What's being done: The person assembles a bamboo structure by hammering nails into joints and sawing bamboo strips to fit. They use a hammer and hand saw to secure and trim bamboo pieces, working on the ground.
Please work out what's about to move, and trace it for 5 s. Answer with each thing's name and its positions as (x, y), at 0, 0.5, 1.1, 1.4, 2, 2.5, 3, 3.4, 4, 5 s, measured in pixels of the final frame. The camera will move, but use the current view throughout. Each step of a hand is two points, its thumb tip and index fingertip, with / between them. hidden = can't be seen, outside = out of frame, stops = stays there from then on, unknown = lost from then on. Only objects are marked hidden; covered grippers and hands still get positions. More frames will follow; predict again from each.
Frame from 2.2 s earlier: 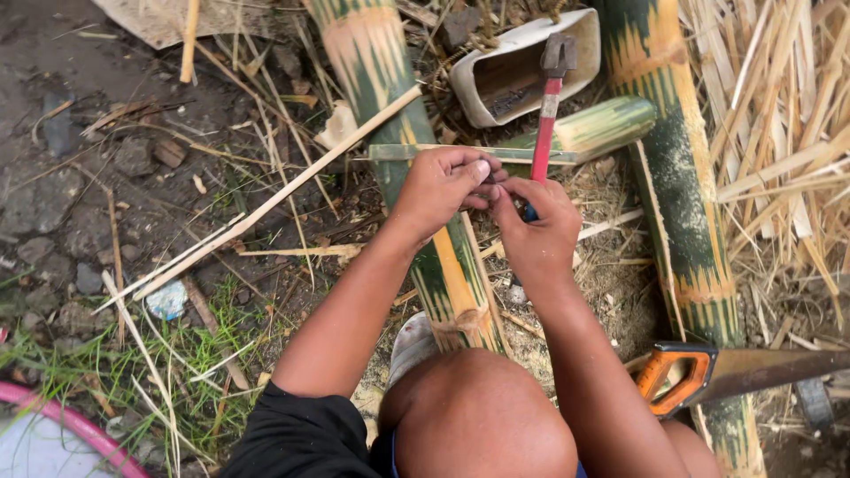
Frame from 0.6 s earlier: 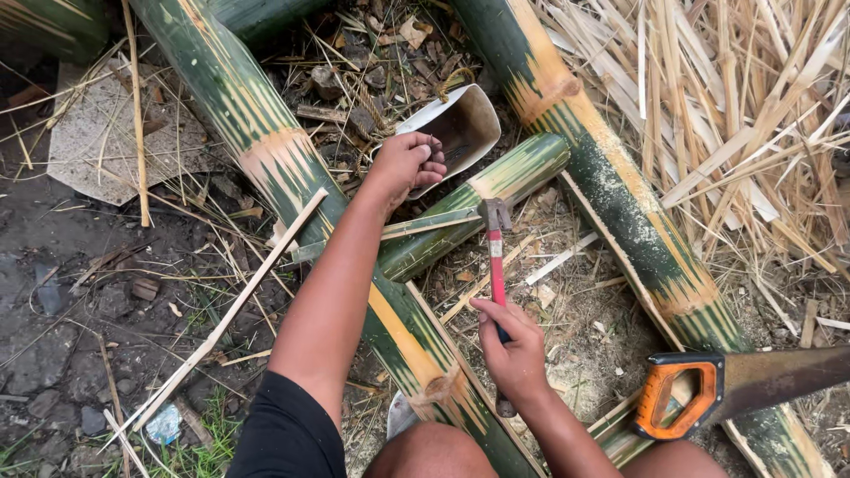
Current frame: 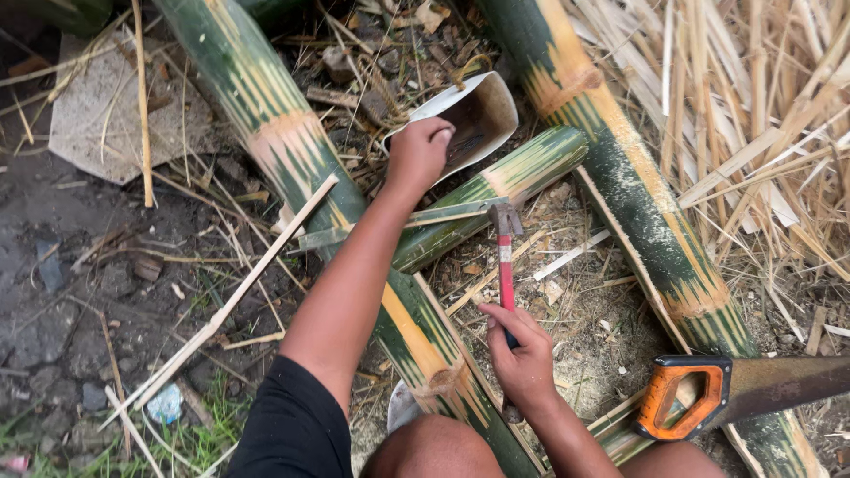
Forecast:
red-handled claw hammer: (506, 285) (439, 281) (394, 298) (391, 299) (403, 293) (398, 302) (419, 284) (481, 303) (493, 306) (507, 305)
short green bamboo strip: (401, 222) (401, 222) (399, 231) (397, 232) (407, 217) (404, 211) (396, 226) (378, 256) (406, 242) (406, 242)
left hand: (447, 133)/(451, 128) (320, 254)/(306, 226) (318, 248)/(318, 243) (318, 250)/(316, 244) (320, 256)/(318, 242) (321, 255)/(317, 243) (319, 257)/(320, 246) (320, 266)/(325, 235) (433, 162)/(434, 157) (467, 144)/(480, 129)
right hand: (490, 322)/(482, 305) (443, 319)/(427, 299) (402, 331)/(397, 285) (400, 331)/(394, 287) (405, 324)/(405, 313) (386, 323)/(394, 318) (415, 303)/(428, 307) (471, 323)/(477, 333) (485, 326)/(488, 337) (498, 322)/(499, 332)

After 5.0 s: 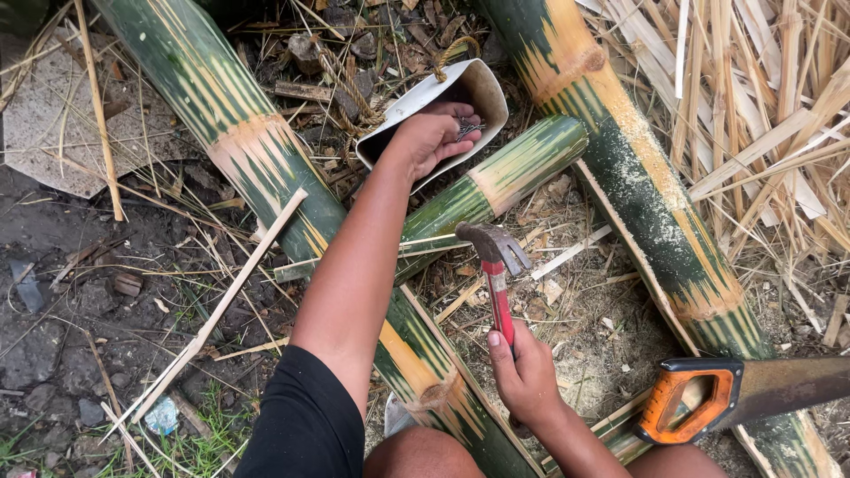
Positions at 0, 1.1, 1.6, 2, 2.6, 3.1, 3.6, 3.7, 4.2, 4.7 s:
red-handled claw hammer: (502, 315) (503, 317) (499, 329) (450, 328) (434, 324) (431, 323) (430, 323) (429, 324) (438, 347) (440, 350)
short green bamboo strip: (394, 250) (394, 250) (395, 244) (360, 285) (344, 286) (340, 285) (336, 286) (337, 287) (343, 285) (345, 283)
left hand: (456, 130)/(471, 111) (468, 118)/(472, 116) (411, 251)/(404, 213) (349, 308)/(345, 283) (336, 294)/(338, 287) (334, 298)/(337, 284) (334, 303)/(340, 286) (338, 300)/(340, 283) (345, 300)/(334, 279) (345, 301)/(330, 276)
right hand: (493, 335)/(495, 342) (495, 342)/(497, 349) (490, 355)/(492, 359) (440, 358)/(450, 358) (423, 356)/(439, 354) (419, 356)/(436, 355) (418, 356)/(436, 353) (419, 356)/(436, 354) (421, 384)/(426, 377) (423, 382)/(427, 376)

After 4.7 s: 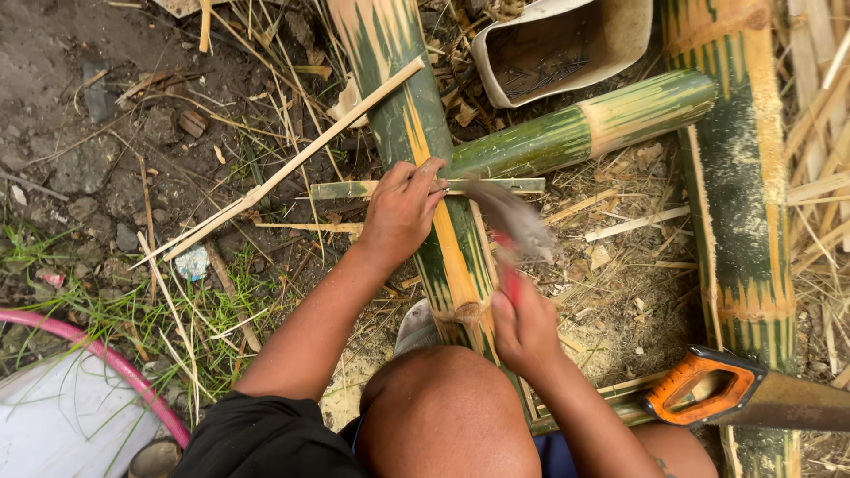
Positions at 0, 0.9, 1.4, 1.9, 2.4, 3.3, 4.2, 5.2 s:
red-handled claw hammer: (510, 276) (595, 332) (611, 347) (560, 352) (560, 352) (541, 321) (625, 244) (685, 217)
short green bamboo strip: (428, 187) (583, 283) (677, 342) (561, 195) (551, 175) (546, 186) (560, 160) (558, 160)
left hand: (439, 195)/(439, 161) (564, 311)/(566, 291) (683, 340)/(669, 318) (544, 220)/(549, 190) (520, 224)/(581, 218) (526, 208)/(535, 192) (525, 187)/(524, 180) (528, 192)/(529, 149)
right hand: (502, 293)/(501, 291) (587, 363)/(620, 347) (626, 401)/(616, 365) (501, 223)/(514, 214) (471, 187)/(478, 182) (515, 306)/(497, 309) (616, 216)/(592, 200) (647, 202)/(614, 208)

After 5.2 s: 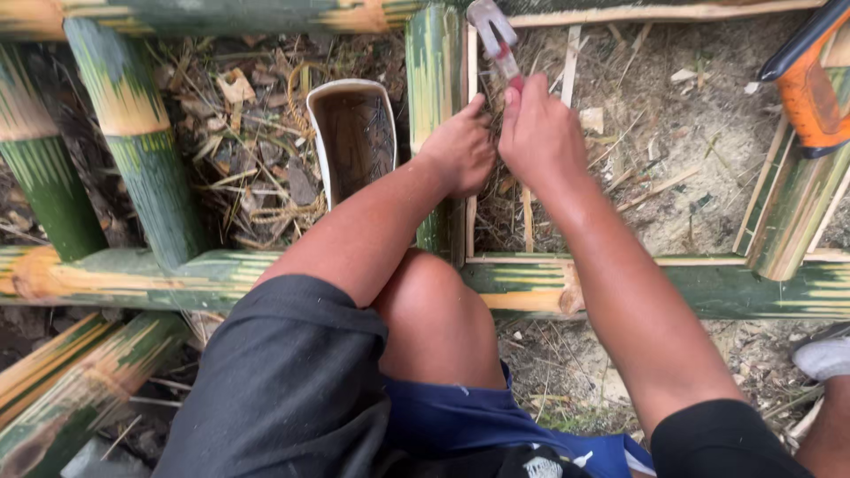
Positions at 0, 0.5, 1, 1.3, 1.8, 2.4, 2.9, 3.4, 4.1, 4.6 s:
red-handled claw hammer: (517, 88) (541, 175) (583, 170) (542, 159) (627, 175) (516, 150) (553, 155) (599, 197) (568, 271) (545, 275)
short green bamboo strip: (471, 143) (457, 164) (510, 166) (519, 156) (573, 166) stops
left hand: (492, 168)/(463, 156) (475, 127)/(460, 43) (459, 110)/(424, 29) (466, 95)/(386, 28) (462, 97)/(386, 26) (462, 92)/(383, 20) (455, 90)/(373, 21) (474, 89)/(418, 5) (480, 201)/(477, 159) (467, 172)/(474, 168)
right hand: (513, 90)/(519, 106) (536, 146)/(521, 162) (556, 182)/(530, 185) (528, 166)/(504, 176) (585, 164)/(564, 166) (501, 158)/(487, 169) (512, 150)/(492, 158) (570, 185)/(557, 196) (543, 271)/(537, 282) (530, 284)/(545, 286)

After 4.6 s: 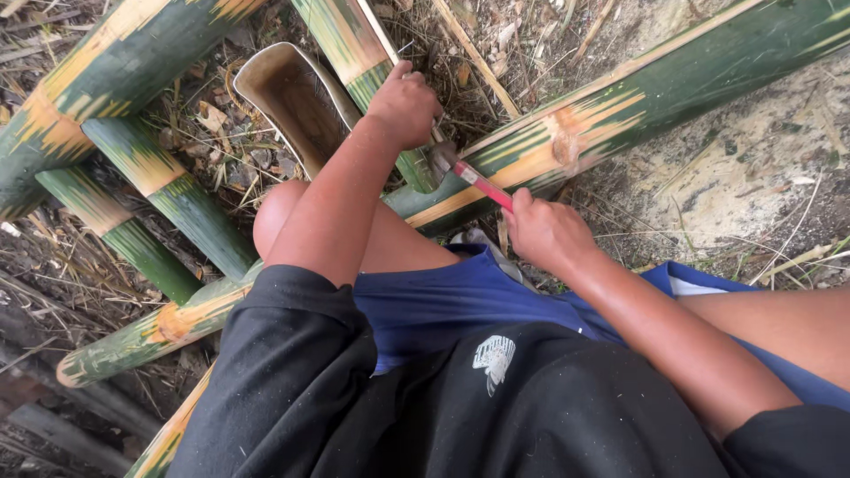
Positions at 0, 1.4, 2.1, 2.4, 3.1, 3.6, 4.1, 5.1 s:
red-handled claw hammer: (497, 195) (513, 180) (490, 201) (481, 195) (528, 117) (621, 88) (539, 114) (575, 85)
left hand: (421, 135)/(431, 130) (424, 110)/(422, 114) (420, 119)/(420, 121) (421, 120)/(420, 122) (419, 127)/(410, 40) (418, 125)/(407, 37) (416, 123)/(404, 40) (405, 121)/(387, 43)
right hand: (509, 217)/(529, 216) (536, 169)/(528, 194) (498, 197)/(494, 211) (484, 197)/(479, 210) (515, 120)/(506, 124) (597, 85)/(577, 95) (517, 112)/(509, 130) (546, 93)/(528, 108)

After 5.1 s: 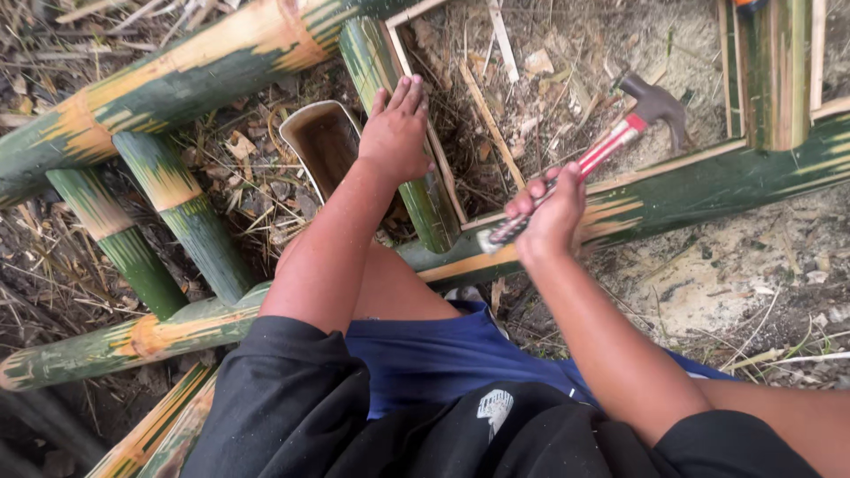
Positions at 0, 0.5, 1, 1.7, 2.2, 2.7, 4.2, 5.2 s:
red-handled claw hammer: (587, 162) (469, 194) (491, 167) (487, 104) stops
long pale bamboo strip: hidden hidden hidden (352, 299) hidden hidden (288, 53) (354, 118)
left hand: (429, 172)/(423, 101) (427, 173)/(418, 104) (421, 169)/(408, 108) (335, 261)/(333, 266) (27, 229)/(42, 225) unknown
right hand: (563, 172)/(546, 183) (467, 194)/(466, 213) (479, 176)/(475, 193) (279, 105)/(267, 93) (179, 146)/(186, 139) (353, 131)/(335, 87) (464, 168)/(466, 156) (370, 128)/(359, 131)

